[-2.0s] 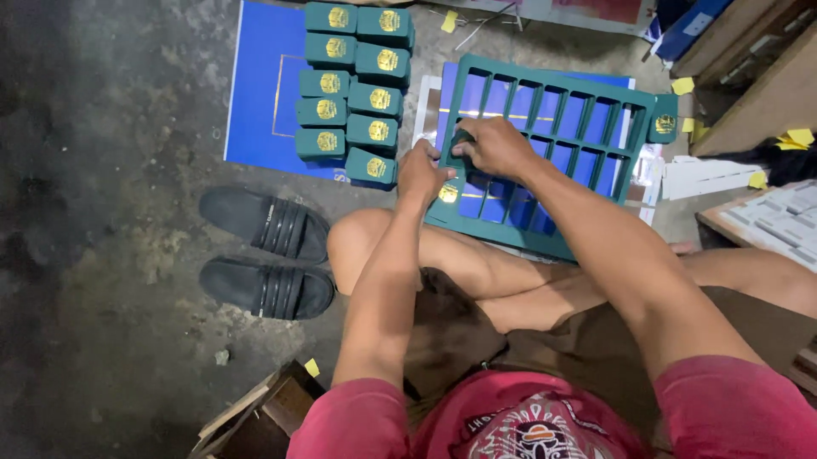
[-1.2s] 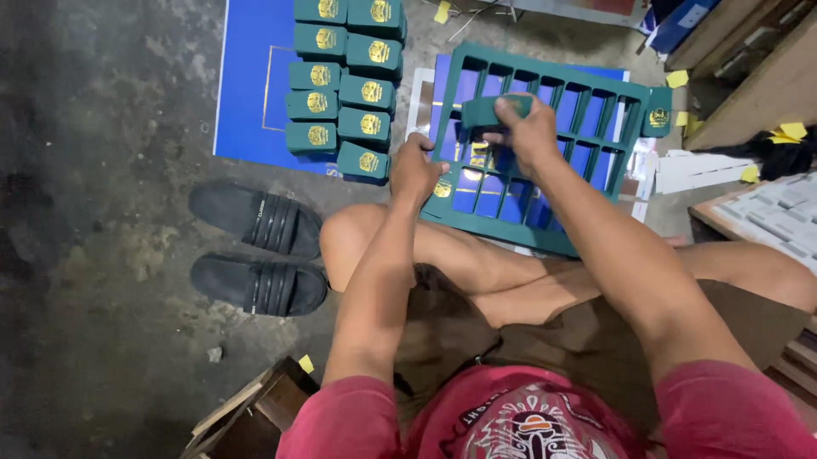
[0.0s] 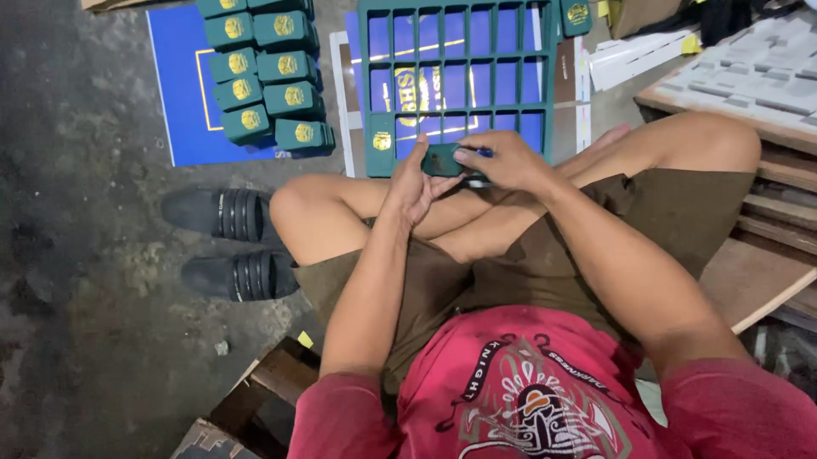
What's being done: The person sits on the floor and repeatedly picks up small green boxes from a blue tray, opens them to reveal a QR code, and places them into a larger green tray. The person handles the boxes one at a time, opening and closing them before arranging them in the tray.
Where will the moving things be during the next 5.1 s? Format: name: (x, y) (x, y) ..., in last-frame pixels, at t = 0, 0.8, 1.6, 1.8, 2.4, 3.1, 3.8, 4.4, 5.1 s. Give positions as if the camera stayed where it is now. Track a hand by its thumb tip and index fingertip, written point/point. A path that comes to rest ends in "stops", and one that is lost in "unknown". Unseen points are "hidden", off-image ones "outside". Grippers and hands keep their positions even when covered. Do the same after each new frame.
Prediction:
left hand: (424, 132)/(439, 148) (429, 135)/(442, 168) (431, 146)/(436, 171) (432, 143)/(436, 169) (432, 149)/(442, 165) (434, 146)/(431, 174) (443, 163)/(446, 153) (424, 132)/(428, 134) (420, 140)/(427, 138)
right hand: (459, 159)/(453, 152) (473, 145)/(474, 153) (472, 153)/(482, 157) (473, 154)/(481, 158) (477, 154)/(474, 156) (473, 155)/(469, 159) (488, 114)/(467, 153) (457, 162)/(452, 143) (464, 147)/(461, 155)

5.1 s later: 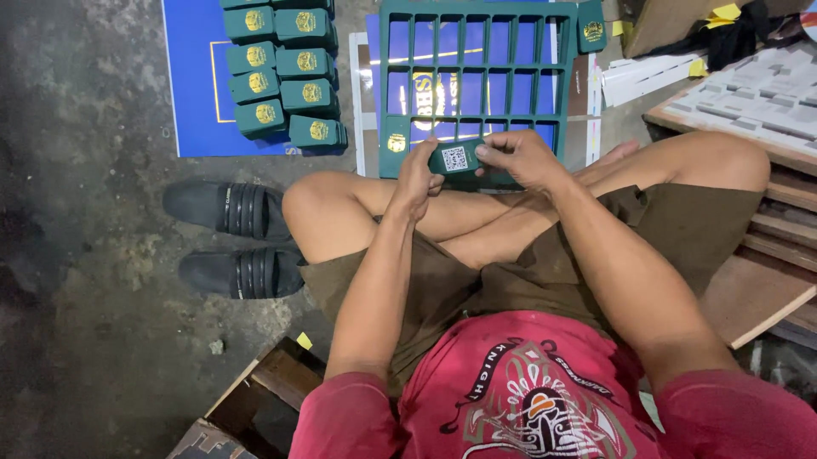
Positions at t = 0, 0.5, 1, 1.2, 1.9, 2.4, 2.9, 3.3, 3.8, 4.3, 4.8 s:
stack of green tags with gold logo and QR code: (457, 158) (459, 166) (457, 169) stops
left hand: (431, 141)/(437, 141) (436, 148)/(446, 153) (435, 149)/(447, 155) (438, 149)/(450, 157) (436, 150)/(446, 166) (437, 152)/(448, 168) (438, 154)/(446, 170) (435, 155)/(443, 171) (436, 154)/(444, 170) (437, 152)/(446, 168) (440, 149)/(452, 160)

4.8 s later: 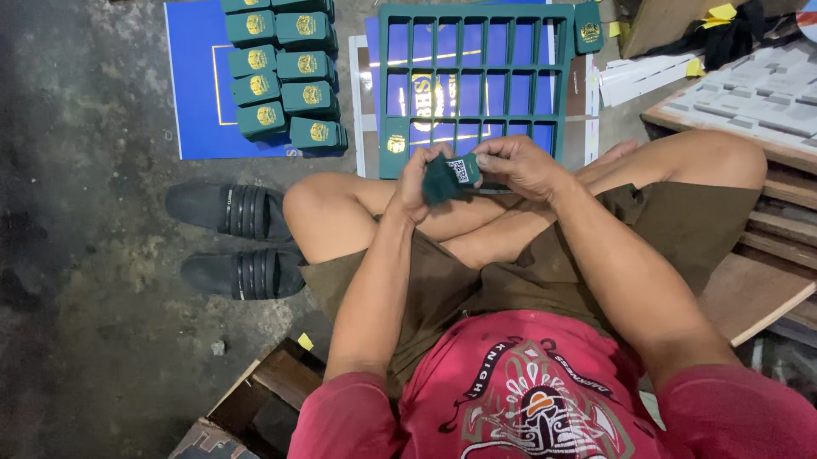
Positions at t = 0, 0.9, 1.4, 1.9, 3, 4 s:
stack of green tags with gold logo and QR code: (449, 175) (361, 175) (280, 132) (286, 134) (304, 137) (304, 137)
left hand: (436, 152)/(448, 163) (341, 172)/(344, 157) (218, 171)/(202, 166) (230, 168)/(220, 163) (241, 150)/(237, 143) (382, 132)/(382, 136)
right hand: (478, 159)/(471, 160) (373, 195)/(373, 179) (293, 153)/(280, 131) (304, 150)/(287, 135) (379, 117)/(365, 98) (396, 139)/(407, 131)

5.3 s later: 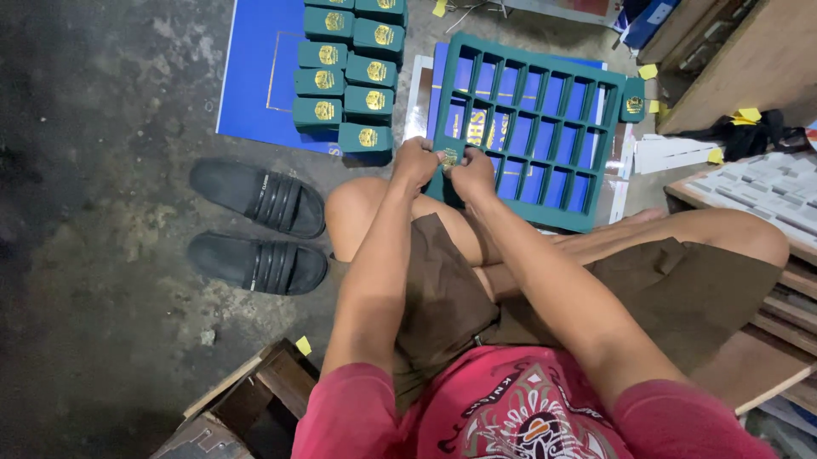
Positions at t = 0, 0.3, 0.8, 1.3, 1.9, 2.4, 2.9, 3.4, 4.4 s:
stack of green tags with gold logo and QR code: (444, 164) (443, 164) (444, 166) (444, 166) (461, 165) (461, 168) (452, 163) stops
green die-cut grid frame: (526, 133) (526, 133) (526, 133) (530, 132) (545, 135) (549, 133) (543, 134) stops
left hand: (442, 154)/(433, 150) (443, 155)/(432, 149) (441, 142)/(433, 144) (438, 140)/(433, 149) (445, 138)/(443, 150) (456, 144)/(441, 144) (468, 176)/(450, 160) (457, 172)/(440, 159) (467, 178)/(459, 164)
right hand: (446, 173)/(457, 157) (454, 161)/(455, 162) (448, 143)/(453, 147) (452, 141)/(457, 152) (475, 139)/(489, 156) (470, 155)/(478, 160) (462, 155)/(466, 156) (471, 142)/(462, 148) (458, 146)/(452, 153)

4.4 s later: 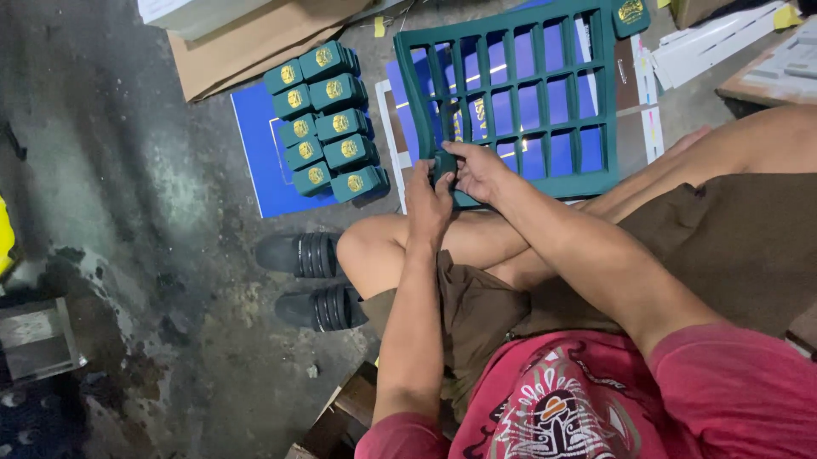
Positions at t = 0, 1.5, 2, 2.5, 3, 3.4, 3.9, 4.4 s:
stack of green tags with gold logo and QR code: (443, 167) (424, 188) (435, 210) (453, 231) (475, 235) (472, 244) (465, 252) (464, 248)
green die-cut grid frame: (511, 99) (483, 118) stops
left hand: (451, 174)/(439, 164) (409, 186)/(400, 186) (458, 219)/(396, 171) (434, 203)/(445, 205) (445, 215)/(471, 239) (449, 220)/(478, 248) (447, 214)/(465, 259) (442, 260)/(450, 236)
right hand: (440, 143)/(444, 148) (432, 194)/(428, 142) (444, 229)/(432, 159) (456, 241)/(454, 223) (485, 226)/(488, 238) (500, 218)/(493, 226) (497, 219)/(487, 226) (487, 243)/(472, 229)

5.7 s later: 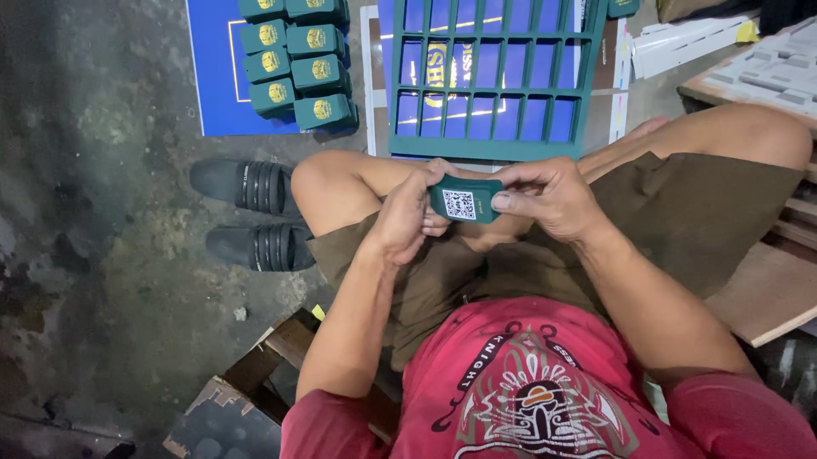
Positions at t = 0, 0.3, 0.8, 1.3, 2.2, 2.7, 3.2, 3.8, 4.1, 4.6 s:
stack of green tags with gold logo and QR code: (466, 200) (467, 206) (462, 214) (459, 216) (458, 216) (458, 212) (471, 199) (424, 190) (397, 179) (267, 153)
left hand: (439, 169)/(461, 173) (443, 173)/(462, 177) (445, 176)/(460, 189) (443, 183)/(458, 193) (448, 182)/(458, 194) (447, 178)/(453, 189) (448, 164)/(454, 168) (387, 191)/(398, 177) (375, 174)/(371, 155) (248, 162)/(251, 158)
right hand: (496, 203)/(491, 185) (501, 201)/(495, 189) (514, 202)/(508, 195) (512, 203)/(506, 200) (515, 199)/(506, 203) (512, 191)/(498, 196) (498, 185)/(474, 182) (453, 211)/(460, 177) (405, 198)/(407, 178) (373, 191)/(346, 135)

